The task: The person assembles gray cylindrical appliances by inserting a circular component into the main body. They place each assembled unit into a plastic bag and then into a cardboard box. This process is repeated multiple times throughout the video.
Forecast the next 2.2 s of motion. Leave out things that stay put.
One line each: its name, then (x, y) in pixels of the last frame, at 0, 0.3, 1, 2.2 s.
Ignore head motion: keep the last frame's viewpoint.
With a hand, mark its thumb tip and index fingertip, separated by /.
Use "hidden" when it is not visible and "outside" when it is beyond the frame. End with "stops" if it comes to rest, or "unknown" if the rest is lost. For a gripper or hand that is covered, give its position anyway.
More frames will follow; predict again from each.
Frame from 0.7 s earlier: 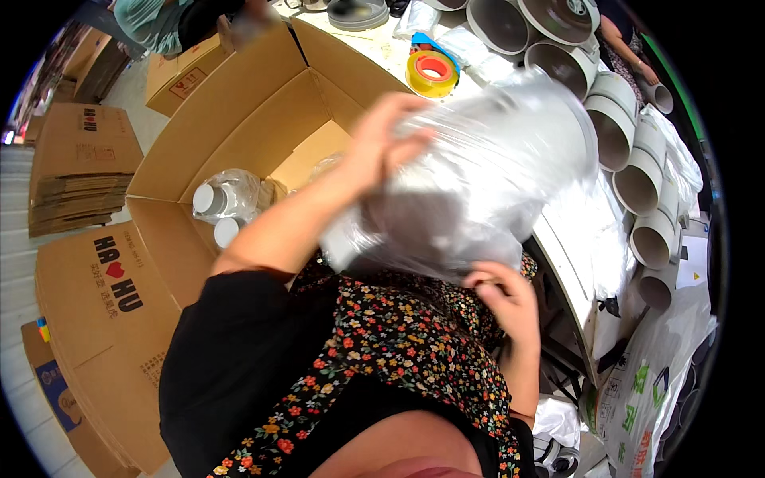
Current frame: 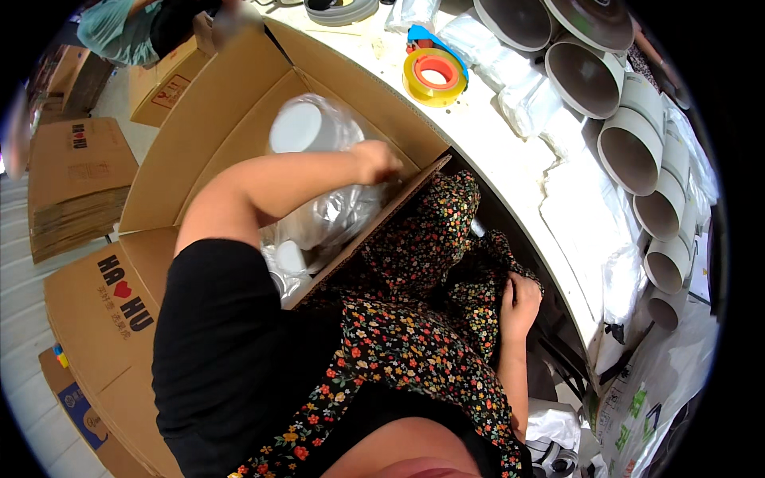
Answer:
gray cylindrical appliance in clear plastic bag: (320, 170) (342, 180) (347, 193) hidden
gray cylindrical body with handle: (633, 137) (633, 137) (633, 137) (486, 201)
left hand: (387, 171)/(389, 170) (397, 171)/(393, 168) (371, 171)/(364, 154) (509, 235)/(509, 213)
right hand: (511, 282)/(513, 276) (509, 281)/(510, 275) (651, 200)/(633, 181) (533, 413)/(546, 410)

